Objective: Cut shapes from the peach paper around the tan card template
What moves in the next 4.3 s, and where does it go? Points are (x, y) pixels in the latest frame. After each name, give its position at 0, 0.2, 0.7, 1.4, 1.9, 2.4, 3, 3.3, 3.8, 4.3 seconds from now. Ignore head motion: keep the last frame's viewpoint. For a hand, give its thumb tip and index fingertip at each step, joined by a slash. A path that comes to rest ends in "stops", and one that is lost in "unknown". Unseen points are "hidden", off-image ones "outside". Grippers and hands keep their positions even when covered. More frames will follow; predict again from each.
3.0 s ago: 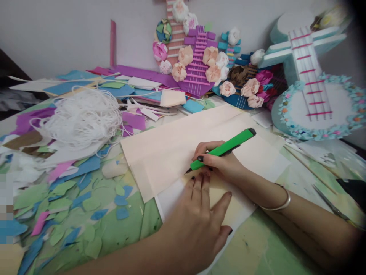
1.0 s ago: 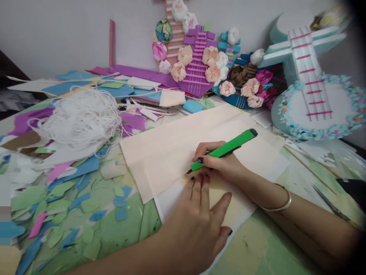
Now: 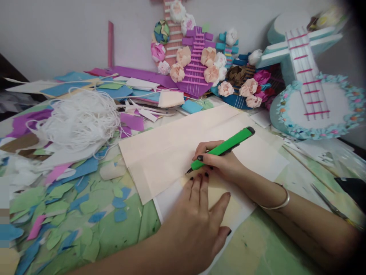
right hand: (197, 157)/(198, 162) (197, 158)/(198, 161) (198, 158)/(199, 161) (199, 157)/(199, 161) (200, 156)/(200, 160) (201, 156)/(200, 159) (201, 158)/(199, 160) (202, 157)/(200, 159) (204, 160)/(199, 161) (205, 158)/(200, 159)

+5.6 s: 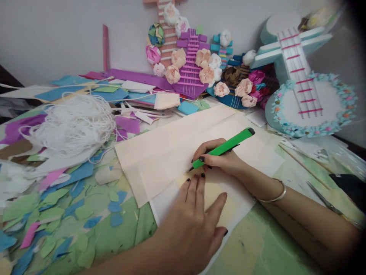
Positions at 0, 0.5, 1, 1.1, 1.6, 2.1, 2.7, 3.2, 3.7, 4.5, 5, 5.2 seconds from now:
right hand: (200, 160)/(196, 162) (201, 157)/(197, 160) (201, 158)/(197, 160) (201, 158)/(197, 161) (202, 156)/(198, 158) (202, 155)/(198, 157) stops

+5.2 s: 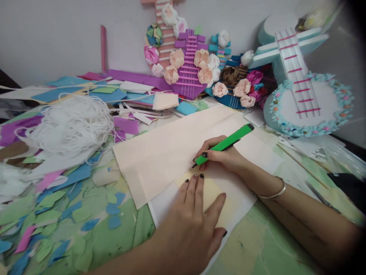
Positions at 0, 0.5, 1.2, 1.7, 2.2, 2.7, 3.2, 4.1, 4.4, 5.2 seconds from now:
right hand: (202, 156)/(199, 158) (203, 155)/(201, 157) (202, 156)/(200, 157) (203, 153)/(202, 157) (203, 154)/(202, 157) (204, 154)/(202, 156) (204, 153)/(202, 155) (205, 153)/(203, 155) (206, 151)/(204, 154) (207, 150)/(205, 153)

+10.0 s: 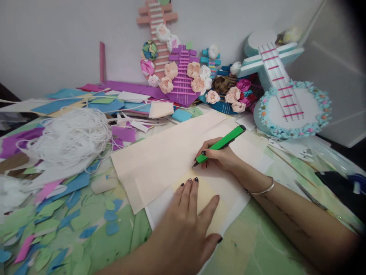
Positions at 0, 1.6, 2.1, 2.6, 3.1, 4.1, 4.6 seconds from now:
green utility knife: (220, 145) (233, 134) (235, 136) (234, 135) (233, 135) (224, 145) (231, 140)
tan card template: (200, 209) hidden (85, 250) stops
right hand: (201, 154)/(202, 157) (223, 129)/(222, 130) (226, 130)/(225, 131) (223, 130)/(222, 132) (222, 131)/(220, 132) (213, 140)/(211, 145) (222, 133)/(217, 139)

